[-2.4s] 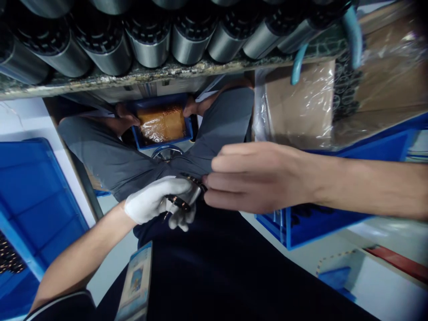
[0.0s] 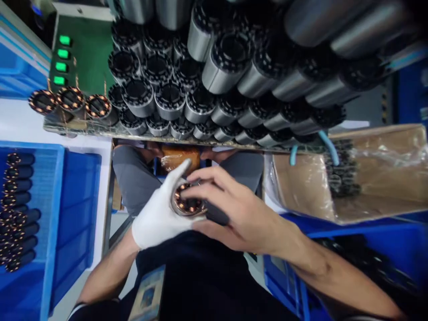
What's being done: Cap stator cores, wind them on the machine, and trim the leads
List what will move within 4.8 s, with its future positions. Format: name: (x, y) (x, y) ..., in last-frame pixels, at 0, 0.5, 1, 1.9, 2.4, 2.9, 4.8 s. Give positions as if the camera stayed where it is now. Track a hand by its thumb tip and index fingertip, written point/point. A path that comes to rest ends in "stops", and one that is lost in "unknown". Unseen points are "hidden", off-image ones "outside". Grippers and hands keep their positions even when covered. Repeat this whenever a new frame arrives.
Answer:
copper-wound stator: (189, 199) (188, 196) (188, 192) (187, 186) (200, 208) (186, 216) (223, 213)
left hand: (209, 225)/(192, 164) (210, 214)/(203, 191) unknown
right hand: (195, 221)/(186, 198) (222, 214)/(210, 216) (210, 228)/(205, 230) (199, 218)/(217, 231) (200, 208)/(198, 196) (228, 179)/(235, 185) unknown

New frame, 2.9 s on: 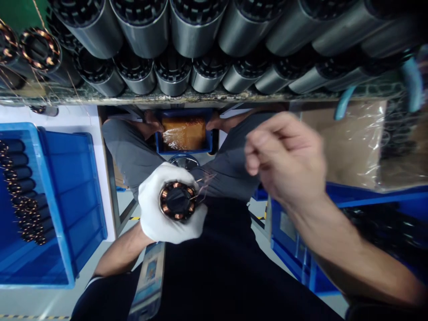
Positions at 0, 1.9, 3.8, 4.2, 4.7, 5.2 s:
copper-wound stator: (178, 201) (222, 190) (185, 178) (168, 188) (160, 176) (178, 169)
teal-handled cutting pliers: (378, 82) (378, 82) hidden (216, 189) (202, 177) (195, 151)
left hand: (197, 202)/(193, 184) (226, 192)/(231, 194) (208, 180)/(194, 153) (198, 191)/(170, 161) (181, 175)/(160, 155) (187, 191)/(165, 162)

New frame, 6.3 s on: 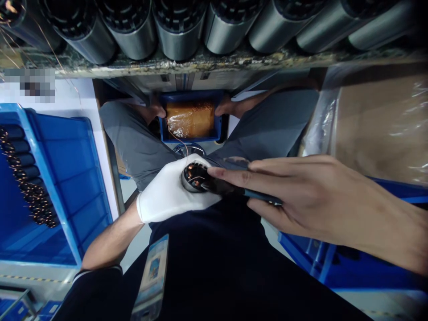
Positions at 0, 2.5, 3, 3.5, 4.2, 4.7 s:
copper-wound stator: outside outside outside outside (145, 186) (181, 181)
copper-wound stator: (197, 177) (27, 195) hidden hidden hidden hidden
teal-handled cutting pliers: (241, 190) hidden hidden (203, 180) (199, 177) (191, 148)
left hand: (217, 197)/(211, 180) (43, 186)/(35, 191) (1, 105)/outside (18, 125)/outside (189, 190)/(151, 179) (198, 194)/(192, 180)

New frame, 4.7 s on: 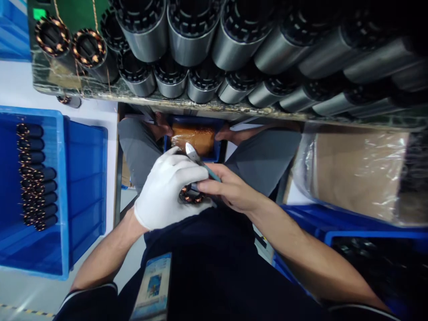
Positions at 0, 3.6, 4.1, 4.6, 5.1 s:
copper-wound stator: (192, 191) (6, 156) (16, 148) hidden hidden
copper-wound stator: (54, 40) (54, 40) (54, 40) (23, 48) (157, 182)
teal-handled cutting pliers: (203, 165) hidden hidden hidden (214, 189)
left hand: (204, 205)/(202, 191) (22, 164)/(12, 167) (37, 150)/(15, 148) (36, 49)/(36, 58) (195, 193)/(173, 168)

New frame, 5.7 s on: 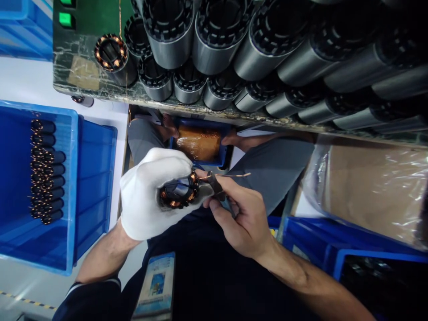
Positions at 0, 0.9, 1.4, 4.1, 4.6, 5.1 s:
copper-wound stator: (186, 190) (202, 194) (206, 198) (33, 139) hidden hidden
copper-wound stator: (113, 56) (113, 56) (113, 56) (113, 56) (109, 68) (121, 139)
teal-handled cutting pliers: (221, 192) (239, 189) (254, 221) hidden hidden (254, 196)
right hand: (208, 198)/(192, 181) (205, 221)/(209, 190) (258, 221)/(222, 194) unknown

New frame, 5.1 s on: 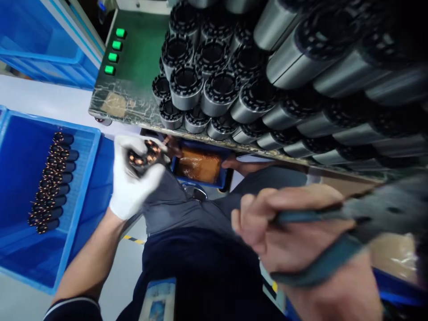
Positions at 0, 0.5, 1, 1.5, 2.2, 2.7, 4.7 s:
copper-wound stator: (146, 157) (179, 195) (185, 199) (202, 207) (206, 206) (210, 210) (51, 148)
teal-handled cutting pliers: (248, 210) (223, 209) (224, 210) (209, 187) (249, 227) (245, 229) hidden
left hand: (165, 165)/(141, 156) (211, 210)/(184, 194) (207, 206)/(185, 204) (204, 222)/(209, 195) (221, 231)/(221, 206) (229, 231)/(216, 212) (62, 153)/(54, 155)

